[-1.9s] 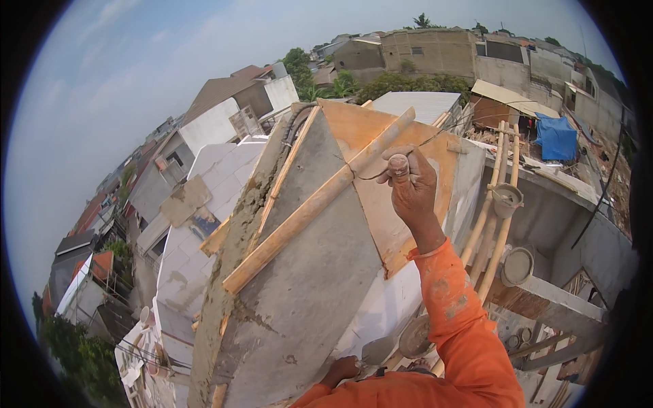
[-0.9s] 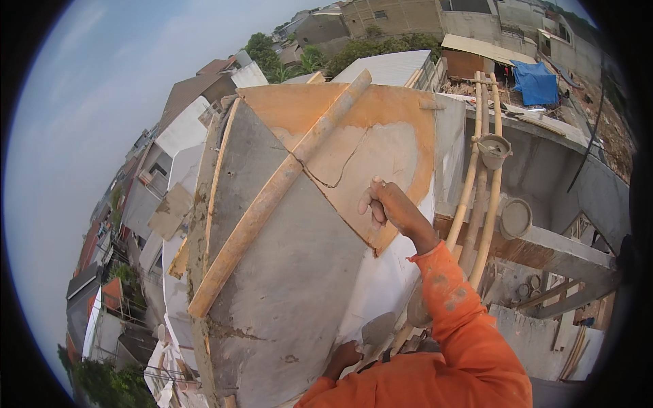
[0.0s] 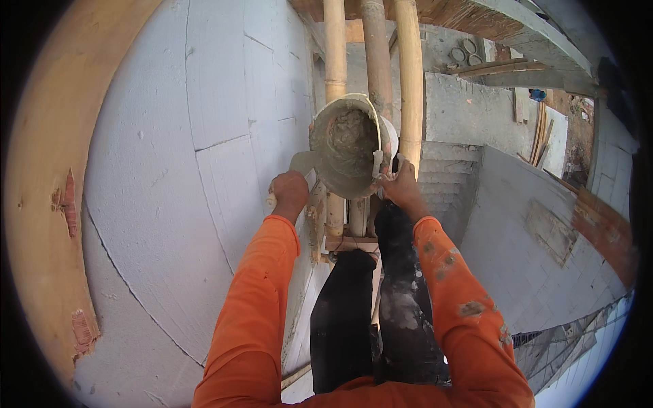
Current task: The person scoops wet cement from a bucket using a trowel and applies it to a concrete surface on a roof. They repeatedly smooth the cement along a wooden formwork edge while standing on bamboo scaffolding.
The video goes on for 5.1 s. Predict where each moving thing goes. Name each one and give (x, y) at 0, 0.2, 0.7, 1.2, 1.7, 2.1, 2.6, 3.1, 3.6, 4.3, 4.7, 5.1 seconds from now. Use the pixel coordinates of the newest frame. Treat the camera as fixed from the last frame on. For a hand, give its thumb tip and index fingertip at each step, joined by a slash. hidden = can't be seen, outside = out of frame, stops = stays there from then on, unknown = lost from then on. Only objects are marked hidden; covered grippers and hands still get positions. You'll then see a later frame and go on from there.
trowel with wooden handle: (301, 168) (319, 155) (335, 172) (346, 177) (353, 168) (342, 180) (292, 335) hidden hidden hidden hidden hidden
left hand: (297, 187)/(293, 184) (320, 173)/(315, 169) (327, 183)/(322, 180) (338, 184)/(332, 179) (348, 182)/(344, 175) (334, 209)/(326, 193) (283, 376)/(270, 353) unknown
right hand: (380, 176)/(402, 155) (376, 167)/(394, 145) (376, 171)/(392, 149) (380, 169)/(394, 148) (381, 168)/(395, 145) (416, 199)/(425, 175) (393, 179)/(396, 137) unknown

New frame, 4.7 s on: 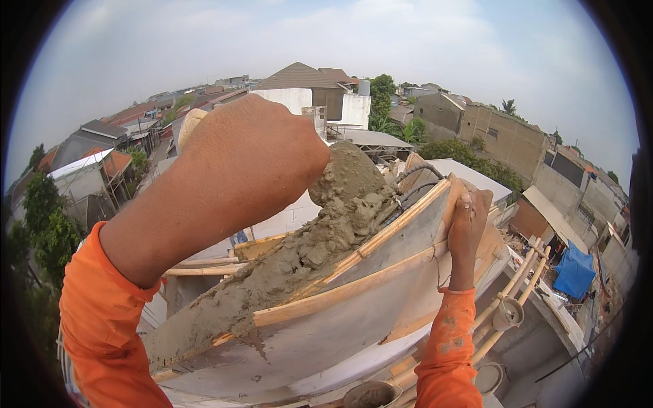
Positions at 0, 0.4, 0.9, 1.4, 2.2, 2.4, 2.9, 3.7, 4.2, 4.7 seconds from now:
trowel with wooden handle: (335, 171) (281, 218) (278, 231) (236, 256) (220, 253) (262, 224) (249, 201) (282, 177) (300, 194) (295, 141)
left hand: (270, 161)/(275, 163) (207, 253)/(215, 242) (201, 273)/(212, 271) (174, 293)/(180, 288) (163, 269)/(164, 265) (205, 239)/(208, 233) (189, 195)/(189, 203) (205, 152)/(202, 168) (235, 149)/(229, 161) (214, 114)/(225, 120)
right hand: (462, 195)/(460, 183) (461, 200)/(461, 184) (463, 198)/(459, 183) (469, 200)/(469, 187) (479, 204)/(475, 190) (473, 203)/(471, 189) (469, 203)/(467, 190) (468, 205)/(468, 190) stops

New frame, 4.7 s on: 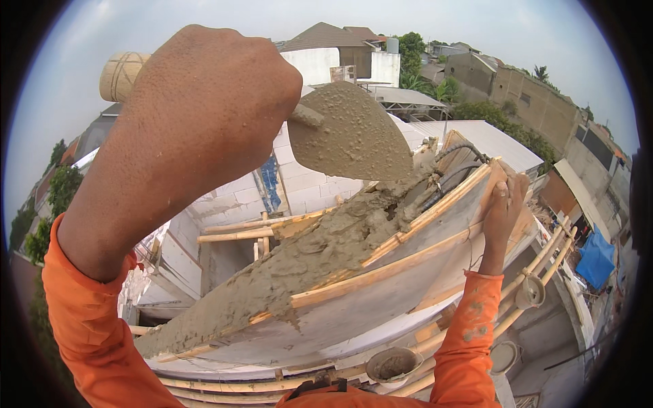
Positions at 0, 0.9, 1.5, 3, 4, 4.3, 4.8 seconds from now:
trowel with wooden handle: (326, 124) (329, 112) (303, 187) (236, 160) (372, 198) (385, 149) (365, 201)
left hand: (234, 103)/(247, 107) (260, 121)/(258, 127) (242, 226)/(238, 223) (244, 116)/(246, 75) (398, 140)/(386, 119) (394, 36)/(391, 46) (378, 110)/(356, 72)
right hand: (498, 186)/(501, 170) (501, 185)/(499, 169) (502, 186)/(502, 170) (518, 196)/(512, 178) (498, 183)/(499, 165) (496, 183)/(496, 165) (498, 183)/(500, 172)

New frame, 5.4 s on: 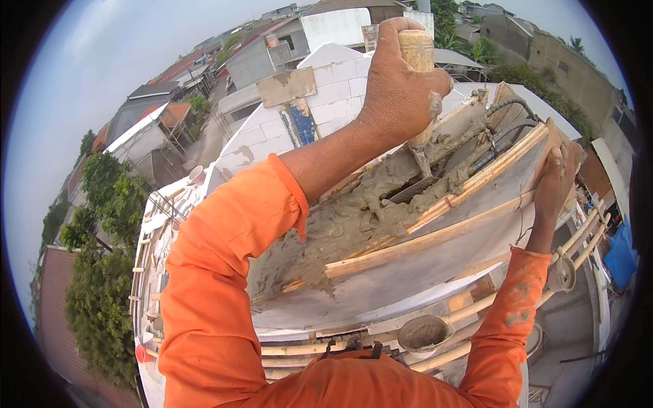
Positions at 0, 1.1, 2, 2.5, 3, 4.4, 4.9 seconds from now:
trowel with wooden handle: (420, 165) (426, 163) (412, 77) (117, 272) (187, 379) (247, 323) (358, 337)
left hand: (444, 68)/(418, 23) (432, 66)/(399, 27) outside (52, 299)/(44, 286) (176, 397)/(175, 391) (204, 365)/(209, 335) (319, 359)/(321, 344)
right hand: (553, 150)/(553, 137) (552, 148)/(561, 133) (557, 149)/(556, 140) (554, 138)/(555, 126) (550, 136)/(550, 121) (562, 141)/(565, 129) unknown

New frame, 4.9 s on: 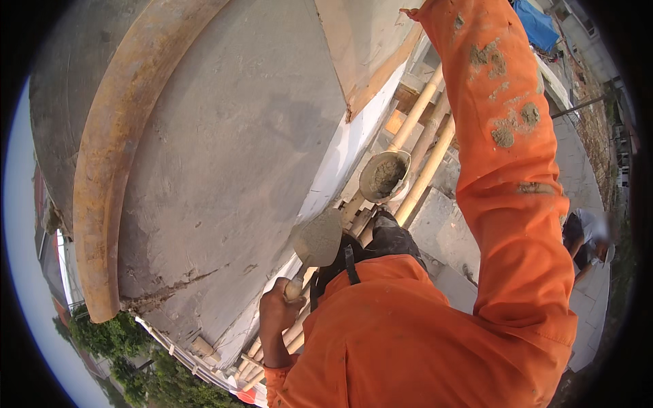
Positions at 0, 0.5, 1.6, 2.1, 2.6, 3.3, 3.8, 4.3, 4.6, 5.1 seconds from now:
trowel with wooden handle: (312, 250) (322, 218) (333, 207) (364, 193) (389, 224) (359, 190) (275, 314) hidden hidden hidden
white cement bucket with handle: (385, 176) (385, 176) (391, 177) (398, 189) (413, 197) (392, 163) (388, 157) (374, 167) (381, 172) (386, 167)
left hand: (301, 302)/(289, 287) (315, 261)/(303, 249) (324, 230)/(318, 219) (358, 215)/(354, 213) (379, 232)/(378, 227) (334, 225)/(331, 212) (251, 385)/(235, 352) unknown

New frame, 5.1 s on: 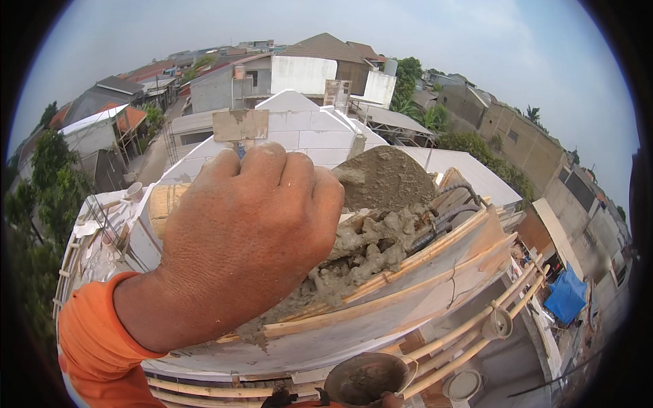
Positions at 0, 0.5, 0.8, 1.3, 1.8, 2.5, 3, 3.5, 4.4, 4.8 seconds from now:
trowel with wooden handle: (362, 181) (337, 214) (186, 161) (243, 385) (331, 377) (340, 385) outside (347, 389) (156, 269) (358, 192)
white cement bucket with handle: (366, 379) (366, 381) (368, 390) (364, 394) (359, 394) (359, 400) (365, 400) (372, 394) (362, 380) (360, 383)
left hand: (275, 208)/(290, 188) (261, 249)/(275, 232) (120, 251)/(114, 218) (202, 390)/(205, 380) (312, 379)/(312, 376) (322, 391)/(321, 389) (324, 406)/(327, 405) (317, 385)/(320, 382) (43, 272)/(60, 238) (269, 197)/(281, 191)
right hand: (378, 402)/(383, 396) (382, 398)/(386, 396) (388, 404)/(386, 403) outside/(388, 407) outside outside outside outside (376, 394)/(385, 386) (376, 399)/(387, 391)

